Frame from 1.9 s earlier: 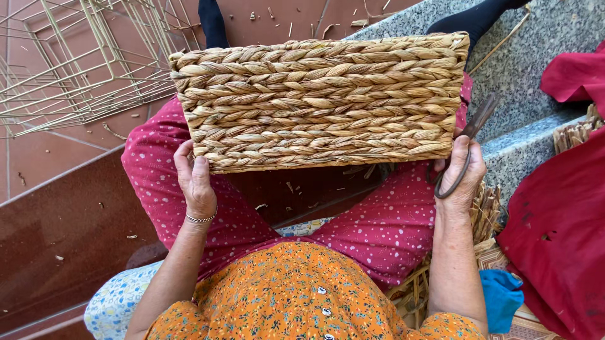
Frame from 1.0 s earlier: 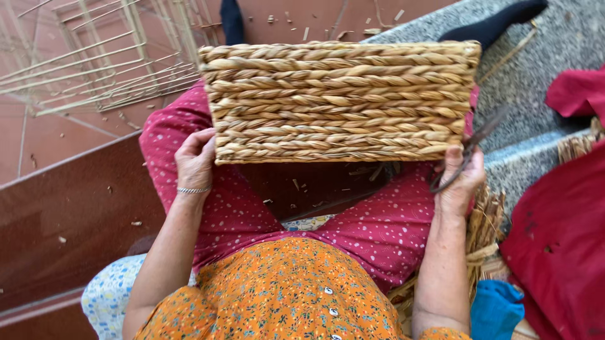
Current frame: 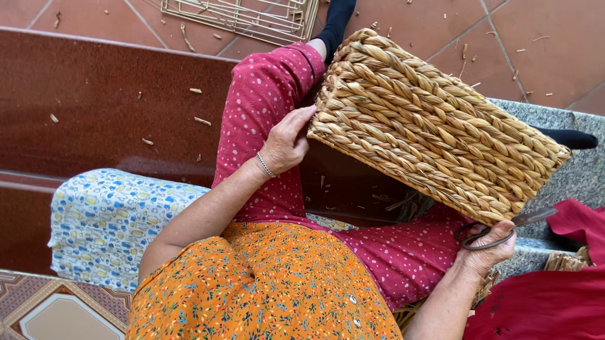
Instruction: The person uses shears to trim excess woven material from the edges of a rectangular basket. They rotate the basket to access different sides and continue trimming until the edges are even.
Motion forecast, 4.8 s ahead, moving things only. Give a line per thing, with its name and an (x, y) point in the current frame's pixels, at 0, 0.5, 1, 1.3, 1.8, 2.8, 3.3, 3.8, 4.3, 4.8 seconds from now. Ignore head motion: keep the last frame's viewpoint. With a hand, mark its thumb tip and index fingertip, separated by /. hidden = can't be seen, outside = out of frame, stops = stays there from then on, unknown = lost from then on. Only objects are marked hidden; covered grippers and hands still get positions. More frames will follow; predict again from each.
woven rectangular basket: (430, 127) (428, 126) (426, 135) (416, 142) (443, 118) (397, 138) (411, 133) (398, 128) (429, 127) (438, 123)
dark metal shears: (506, 227) (500, 225) (539, 234) (548, 179) (543, 220) (497, 187) (501, 196) (503, 177) (527, 204) (501, 226)
left hand: (304, 134)/(311, 108) (310, 131)/(316, 111) (316, 63)/(319, 50) (335, 37)/(343, 44) (326, 70)/(328, 50) (319, 75)/(317, 74) (323, 81)/(319, 69) (323, 54)/(314, 51) (335, 47)/(333, 37) (322, 93)/(318, 66)
right hand: (510, 223)/(499, 217) (509, 221)/(495, 218) (560, 222)/(543, 216) (559, 179)/(528, 179) (565, 221)/(540, 194) (488, 176)/(491, 177) (493, 179)/(501, 180) (492, 165)/(499, 166) (531, 193)/(526, 184) (504, 220)/(500, 209)

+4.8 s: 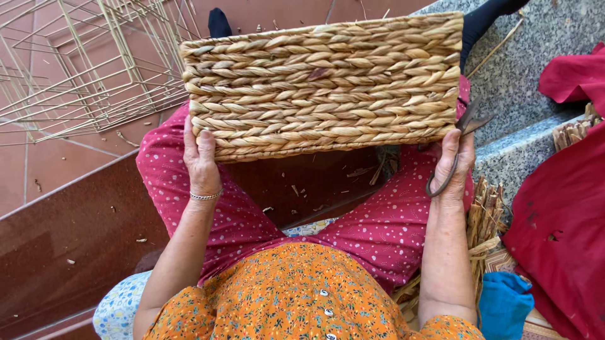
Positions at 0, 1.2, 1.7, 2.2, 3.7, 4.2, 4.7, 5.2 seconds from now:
woven rectangular basket: (323, 87) (323, 101) (330, 106) (330, 107) (314, 107) stops
dark metal shears: (460, 137) (471, 124) (474, 123) (459, 137) (387, 113) (399, 123) (388, 116) (383, 113)
left hand: (205, 133)/(193, 112) (219, 158)/(202, 137) (242, 179)/(213, 153) (227, 160)/(213, 156) (345, 73)/(355, 65) (353, 83)/(352, 74) (350, 73)/(355, 62) (353, 74)/(353, 63)
right hand: (455, 131)/(452, 119) (444, 123)/(477, 111) (457, 118)/(480, 104) (436, 130)/(466, 117) (372, 139)/(402, 102) (383, 148)/(414, 112) (374, 138)/(403, 105) (367, 128)/(400, 91)

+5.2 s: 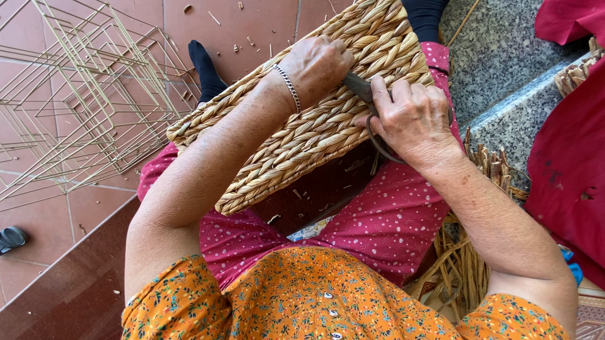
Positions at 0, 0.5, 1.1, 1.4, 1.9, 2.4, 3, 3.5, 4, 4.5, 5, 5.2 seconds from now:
woven rectangular basket: (301, 113) (307, 109) (307, 104) (305, 103) (304, 101) (301, 113) (336, 59) (310, 77) (288, 108) (294, 99) stops
dark metal shears: (369, 102) (406, 90) (449, 86) (437, 90) (451, 87) (467, 92) (441, 174) (396, 194) (398, 205) (400, 205) (387, 177) (347, 167)
left hand: (335, 73)/(332, 62) (320, 27)/(312, 29) (272, 50)/(264, 68) (269, 49)/(263, 66) (278, 32)/(277, 37) (274, 41)/(271, 63) (251, 139)/(266, 131) (233, 151)/(252, 132) (245, 117)/(242, 75) (253, 113)/(259, 89) (254, 118)/(266, 108) (249, 115)/(265, 108)
right hand: (358, 120)/(379, 76) (386, 119)/(412, 79) (432, 88)/(446, 71) (410, 99)/(436, 70) (438, 87)/(446, 75) (445, 84)/(459, 71) (389, 182)/(427, 144) (354, 200)/(386, 170) (356, 210)/(388, 177) (358, 212)/(392, 177) (387, 210)/(389, 159) (363, 179)/(340, 139)

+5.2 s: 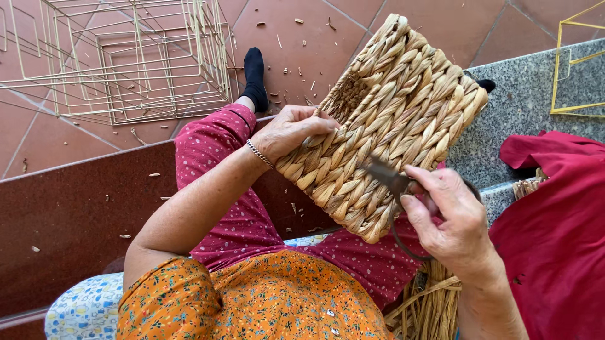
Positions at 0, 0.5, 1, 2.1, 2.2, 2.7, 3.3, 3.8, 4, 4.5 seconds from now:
woven rectangular basket: (383, 127) (383, 122) (379, 124) (375, 126) (372, 130) (368, 132) (375, 128) (397, 120) (368, 102) (322, 129)
dark metal shears: (405, 189) (406, 162) (394, 160) (397, 176) (423, 187) (473, 183) (434, 193) (434, 198) (458, 206) (425, 198)
left hand: (328, 125)/(336, 126) (329, 124)/(331, 129) (328, 128)/(336, 129) (328, 127)/(336, 117) (329, 134)/(337, 115) (315, 123)/(317, 133) (310, 134)/(317, 134) (358, 134)/(355, 128) (348, 157)/(346, 146) (319, 211)/(311, 204)
right hand: (408, 202)/(414, 167) (403, 181)/(402, 137) (399, 183)/(389, 140) (401, 199)/(394, 153) (428, 210)/(428, 166) (460, 197)/(460, 168) (430, 205)/(423, 176) (440, 201)/(425, 183) (473, 211)/(445, 192) (434, 200)/(414, 186)

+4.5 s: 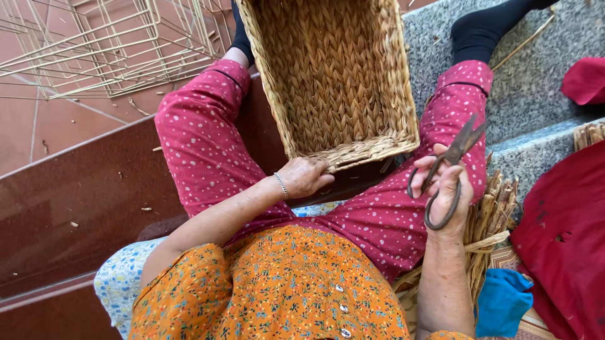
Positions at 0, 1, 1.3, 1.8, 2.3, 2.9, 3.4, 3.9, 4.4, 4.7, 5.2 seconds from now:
woven rectangular basket: (329, 76) (329, 103) (329, 103) (326, 105) (327, 108) (334, 108) (328, 110) (327, 112) (329, 113) (325, 111) (324, 111)
dark metal shears: (450, 165) (418, 153) (422, 153) (413, 159) (408, 157) (417, 152) (419, 181) (403, 176) (408, 182) (431, 181) (431, 181)
left hand: (327, 175)/(318, 168) (362, 122)/(365, 122) (379, 114)/(379, 115) (385, 121)/(384, 123) (387, 118)/(384, 121) (386, 137)/(383, 137) (388, 161)/(387, 157) (383, 154)/(381, 153) (374, 143)/(376, 143) (382, 150)/(381, 149) (378, 157)/(380, 161)
right hand: (461, 171)/(439, 149) (436, 148)/(408, 146) (432, 149)/(413, 148) (413, 150)/(402, 162) (408, 145)/(401, 162) (402, 145)/(407, 157) (406, 209)/(422, 164) (391, 202)/(399, 159) (396, 201)/(406, 168) (417, 210)/(433, 164) (418, 204)/(434, 163)

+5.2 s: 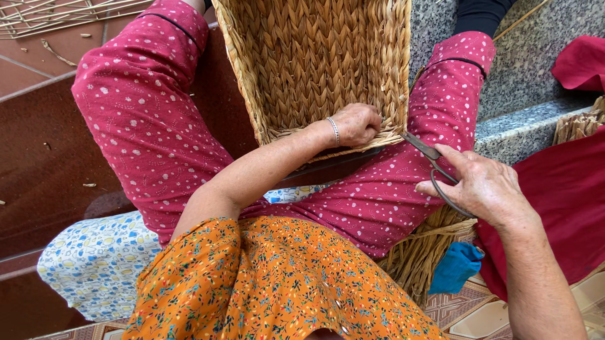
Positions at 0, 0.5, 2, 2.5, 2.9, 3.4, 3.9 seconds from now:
woven rectangular basket: (317, 72) (321, 65) (340, 60) (339, 60) stops
dark metal shears: (436, 164) (411, 134) (405, 117) (406, 120) (404, 115) (400, 114) (398, 113)
left hand: (373, 131)/(374, 135) (384, 90)/(382, 94) (386, 78)/(384, 81) stops
right hand: (420, 188)/(439, 145) (411, 126)/(400, 142) (407, 94)/(390, 117) (409, 98)/(390, 122) (404, 83)/(390, 120) (392, 86)/(389, 119) (391, 82)/(385, 113)

